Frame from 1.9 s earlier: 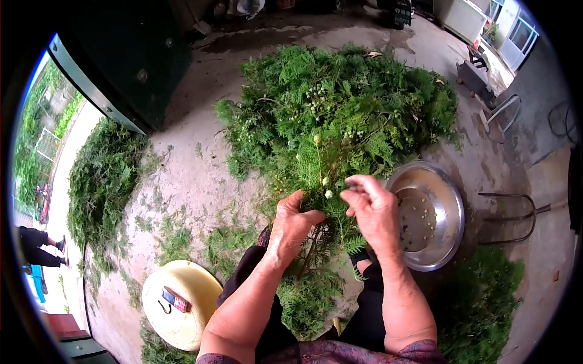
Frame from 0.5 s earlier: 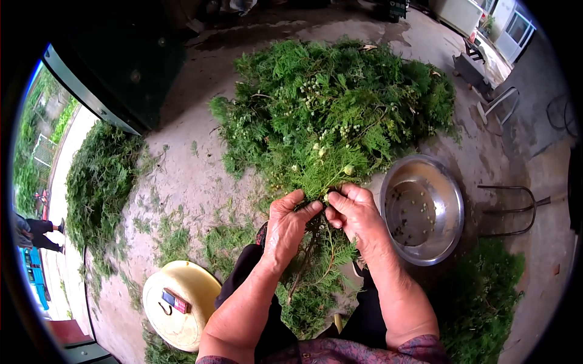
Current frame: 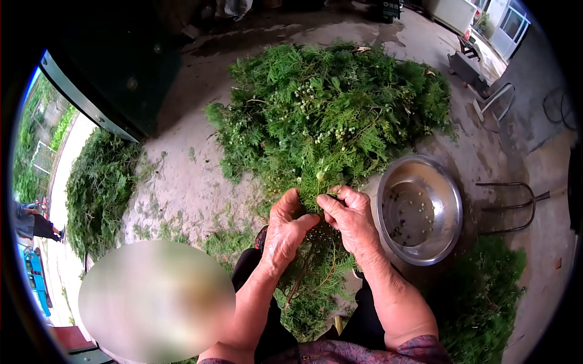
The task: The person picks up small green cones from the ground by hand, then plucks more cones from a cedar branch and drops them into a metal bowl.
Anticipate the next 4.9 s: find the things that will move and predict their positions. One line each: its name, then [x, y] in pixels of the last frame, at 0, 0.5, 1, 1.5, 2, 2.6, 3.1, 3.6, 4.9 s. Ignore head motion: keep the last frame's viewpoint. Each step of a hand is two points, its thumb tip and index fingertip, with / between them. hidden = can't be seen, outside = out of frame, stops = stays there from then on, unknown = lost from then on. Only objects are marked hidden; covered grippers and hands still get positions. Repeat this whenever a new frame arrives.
leafy cedar branch: [315, 223] [308, 226] [313, 235] [308, 238] [301, 268] [312, 220] [303, 220] [310, 230] [309, 216]
left hand: [319, 215]/[318, 202] [311, 197]/[308, 209] [315, 207]/[314, 213] [280, 197]/[279, 210] [271, 221]/[272, 239] [291, 212]/[290, 205] [297, 194]/[300, 194] [312, 209]/[313, 202] [297, 192]/[294, 189]
right hand: [320, 196]/[319, 194] [325, 202]/[329, 201] [329, 196]/[328, 197] [315, 203]/[317, 216] [295, 231]/[293, 238] [320, 195]/[320, 201] [314, 200]/[316, 210] [311, 197]/[311, 189] [316, 212]/[316, 194]

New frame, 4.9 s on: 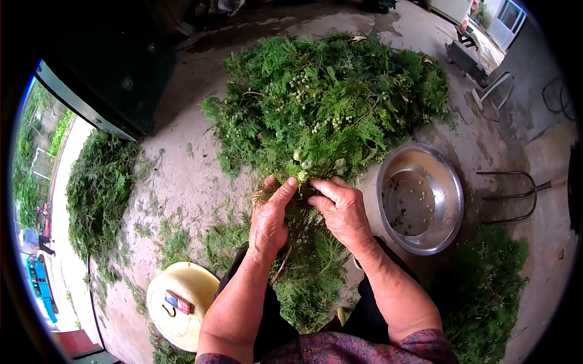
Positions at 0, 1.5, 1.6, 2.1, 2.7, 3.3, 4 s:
leafy cedar branch: [305, 205] [305, 204] [305, 204] [312, 206] [319, 207] [328, 221] [335, 304]
left hand: [292, 180]/[288, 178] [294, 188]/[292, 185] [295, 186]/[293, 185] [311, 192]/[312, 195] [320, 192]/[313, 203] [330, 204]/[322, 208] [333, 302]/[322, 305]
right hand: [312, 200]/[312, 182] [340, 181]/[335, 175] [341, 175]/[340, 169] [322, 187]/[320, 188] [336, 187]/[332, 179] [358, 208]/[349, 195] [364, 288]/[353, 281]

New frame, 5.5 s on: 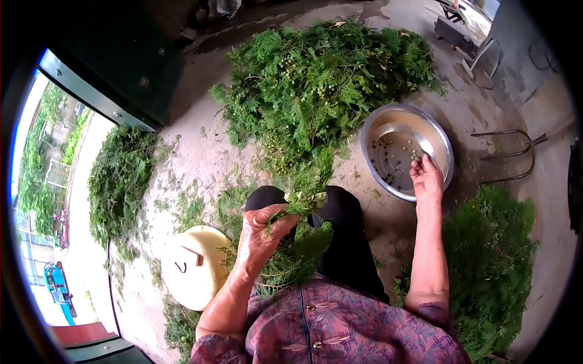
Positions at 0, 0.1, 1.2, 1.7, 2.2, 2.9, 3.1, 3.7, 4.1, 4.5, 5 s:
leafy cedar branch: [302, 223] [299, 229] [270, 243] [275, 241] [273, 242] [254, 243] [256, 242] [249, 240] [250, 244] [257, 235] [259, 231]
handful of small green cones: hidden hidden hidden hidden hidden [303, 192] [294, 218] [283, 226] [277, 230] [338, 196] [417, 159]
left hand: [294, 220]/[295, 212] [295, 222]/[295, 212] [270, 252]/[268, 240] [272, 252]/[266, 247] [270, 256]/[270, 247] [242, 256]/[241, 254] [248, 249]/[242, 242] [244, 248]/[242, 239] [248, 248]/[248, 237] [254, 242]/[255, 234] [248, 234]/[243, 227]
right hand: [425, 156]/[421, 152] [389, 165]/[385, 161] [280, 225]/[269, 216] [291, 222]/[282, 213] [300, 202]/[296, 196] [307, 190]/[304, 187] [277, 220]/[279, 211] [279, 218]/[276, 215] [265, 230]/[269, 221] [324, 195]/[327, 186] [426, 153]/[421, 145]

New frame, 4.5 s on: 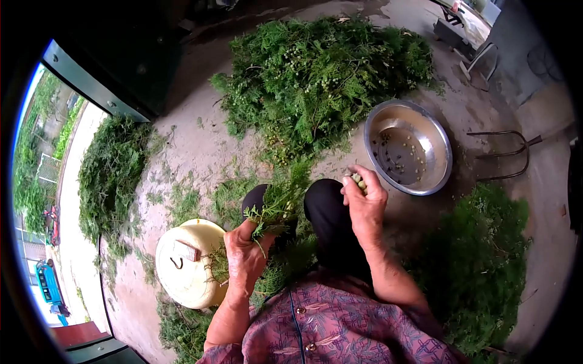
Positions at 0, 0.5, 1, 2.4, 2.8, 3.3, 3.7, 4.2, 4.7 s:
leafy cedar branch: [277, 223] [278, 218] [281, 211] [256, 220] [269, 222] [187, 192] [174, 186] [193, 221] hidden
handful of small green cones: [359, 182] [423, 152] hidden hidden hidden hidden hidden hidden hidden
left hand: [274, 231]/[274, 222] [266, 222]/[261, 214] [270, 220]/[271, 219] [241, 217]/[247, 202] [260, 215]/[263, 212] [164, 169]/[170, 173] [137, 171]/[143, 172] [192, 229]/[193, 223] [52, 241]/[44, 258]
right hand: [345, 182]/[348, 172] [433, 146]/[427, 139] [371, 155]/[364, 153] [281, 207]/[274, 201] [271, 220]/[270, 214] [428, 142]/[422, 136] [413, 131]/[407, 130] [318, 164]/[314, 163] [318, 164]/[314, 163]

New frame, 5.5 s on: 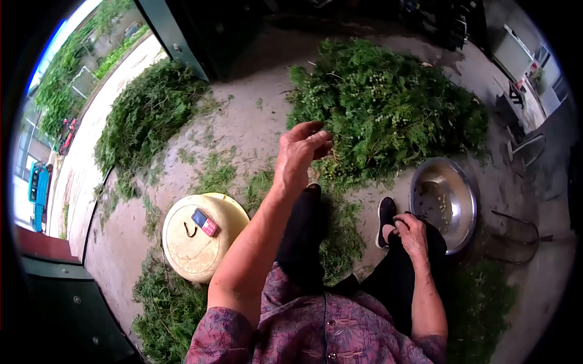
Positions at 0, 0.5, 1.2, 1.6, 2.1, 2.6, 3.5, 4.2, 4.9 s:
thin forked cedar sprig: hidden hidden hidden hidden hidden [358, 166] [358, 166] [355, 172] [371, 129]
left hand: [326, 133]/[324, 124] [343, 122]/[344, 121] [346, 119]/[339, 117] [325, 113]/[334, 112] [336, 116]/[336, 116] [314, 168]/[301, 154] [333, 145]/[321, 148] [349, 115]/[354, 119] [366, 133]/[366, 135]
right hand: [399, 223]/[397, 219] [425, 188]/[422, 186] [387, 204]/[389, 203] [386, 187]/[387, 184] [376, 177]/[379, 176] [414, 180]/[415, 174] [364, 185]/[366, 183] [365, 194]/[370, 188] [385, 153]/[389, 145]

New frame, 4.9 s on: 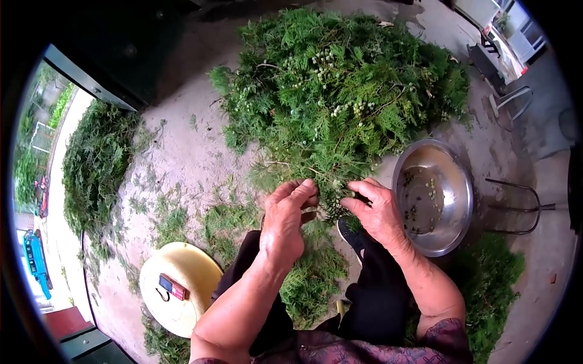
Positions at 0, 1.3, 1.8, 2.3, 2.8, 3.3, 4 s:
thin forked cedar sprig: [314, 177] [315, 170] [321, 166] [324, 163] [332, 163] [323, 156] [336, 165]
handful of small green cones: hidden hidden hidden hidden hidden [397, 193] [419, 181]
left hand: [307, 182]/[309, 183] [317, 169]/[316, 162] [352, 184]/[339, 163] [331, 164]/[315, 142] [337, 165]/[325, 144] [332, 164]/[318, 141] [351, 192]/[342, 160]
right hand: [345, 202]/[350, 187] [354, 181]/[348, 175] [358, 182]/[354, 174] [376, 188]/[371, 186] [364, 191]/[359, 186] [400, 173]/[392, 160] [432, 157]/[423, 158]

